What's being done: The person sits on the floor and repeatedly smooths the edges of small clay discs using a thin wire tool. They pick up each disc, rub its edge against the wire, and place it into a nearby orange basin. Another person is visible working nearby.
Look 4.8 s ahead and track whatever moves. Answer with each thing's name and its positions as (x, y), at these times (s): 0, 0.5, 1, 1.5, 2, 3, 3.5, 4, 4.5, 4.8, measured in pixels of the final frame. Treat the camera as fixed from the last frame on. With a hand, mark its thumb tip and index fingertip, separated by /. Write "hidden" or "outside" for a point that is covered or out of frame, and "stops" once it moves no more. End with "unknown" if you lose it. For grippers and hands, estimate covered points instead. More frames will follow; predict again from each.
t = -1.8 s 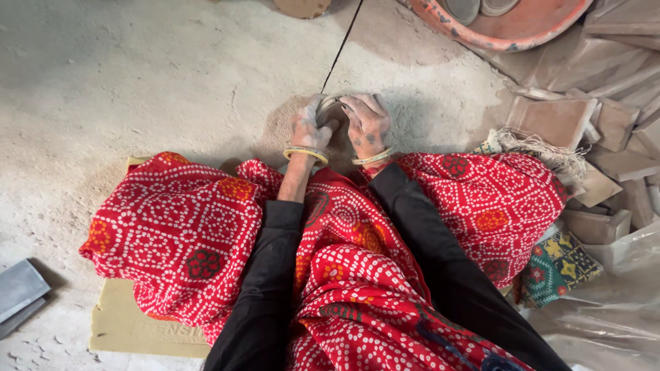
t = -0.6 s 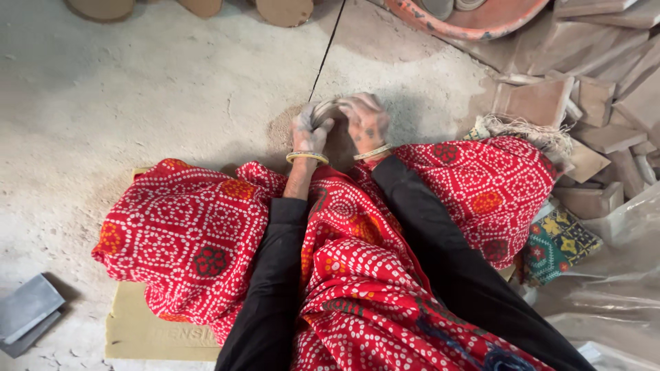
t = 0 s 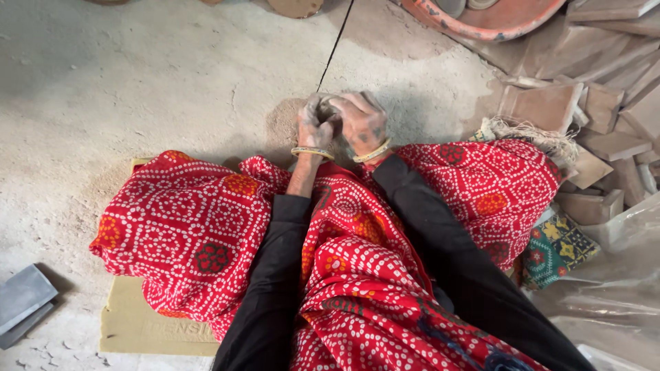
left hand: (329, 116)/(331, 102) (335, 109)/(329, 92) (345, 111)/(344, 93) (338, 121)/(347, 98) (341, 121)/(353, 97) (326, 107)/(324, 91) (332, 106)/(330, 90) (331, 120)/(334, 97) (333, 118)/(337, 95) (329, 96)/(328, 91)
right hand: (339, 107)/(336, 101) (347, 99)/(348, 93) (353, 102)/(342, 95) (356, 109)/(342, 104) (362, 107)/(354, 99) (341, 108)/(334, 98) (350, 101)/(343, 88) (349, 106)/(341, 94) stops

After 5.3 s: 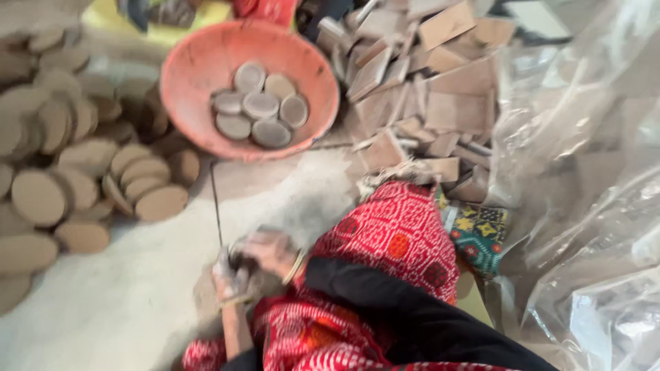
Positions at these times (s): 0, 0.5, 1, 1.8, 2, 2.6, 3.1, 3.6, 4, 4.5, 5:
small grey clay disc: (240, 263) (253, 243) (252, 245) (249, 250) (249, 255) (244, 267) (250, 256) stops
small thin smoothing tool: hidden (260, 233) (257, 235) (258, 238) (257, 239) (255, 242) (253, 245) (255, 245) (256, 246) (257, 248) (268, 236)
left hand: (247, 257)/(243, 241) (261, 249)/(248, 236) (260, 252)/(249, 239) (258, 257)/(246, 243) (253, 263)/(243, 244) (254, 274)/(240, 259) (257, 260)/(245, 249) (258, 267)/(233, 256) (256, 265)/(234, 256) (257, 258)/(246, 252) (256, 255)/(242, 248)
right hand: (253, 253)/(239, 250) (264, 233)/(258, 229) (259, 237)/(255, 232) (258, 238)/(253, 235) (254, 244)/(244, 242) (247, 259)/(236, 261) (263, 245)/(252, 244) (263, 245)/(253, 244) (260, 245)/(252, 244) (260, 249)/(255, 245) (262, 241)/(260, 231)

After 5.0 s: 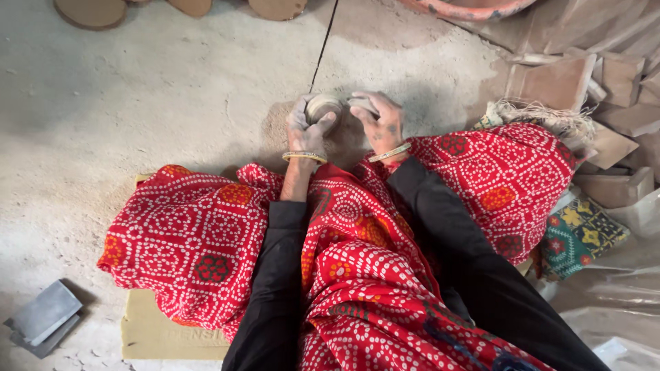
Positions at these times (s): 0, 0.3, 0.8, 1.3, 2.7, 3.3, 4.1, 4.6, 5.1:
small grey clay disc: (324, 109) (322, 109) (317, 116) (319, 117) (313, 121) (316, 112) (316, 119) (317, 122) (321, 118)
small thin smoothing tool: (360, 103) (334, 102) (332, 110) (331, 110) hidden (334, 101) (318, 112) (321, 112) (354, 98)
left hand: (334, 116)/(325, 100) (332, 115)/(326, 98) (324, 122)/(317, 106) (328, 124)/(318, 107) (309, 113)/(319, 106) (320, 122)/(318, 104) (326, 125)/(322, 113) (313, 130)/(317, 104) (324, 126)/(321, 109)
right hand: (351, 106)/(355, 93) (335, 101)/(334, 95) (337, 112)/(334, 105) (332, 108)/(332, 105) (317, 118)/(321, 117) (335, 103)/(337, 99) (322, 116)/(322, 114) (325, 115)/(325, 112) (346, 101)/(347, 97)

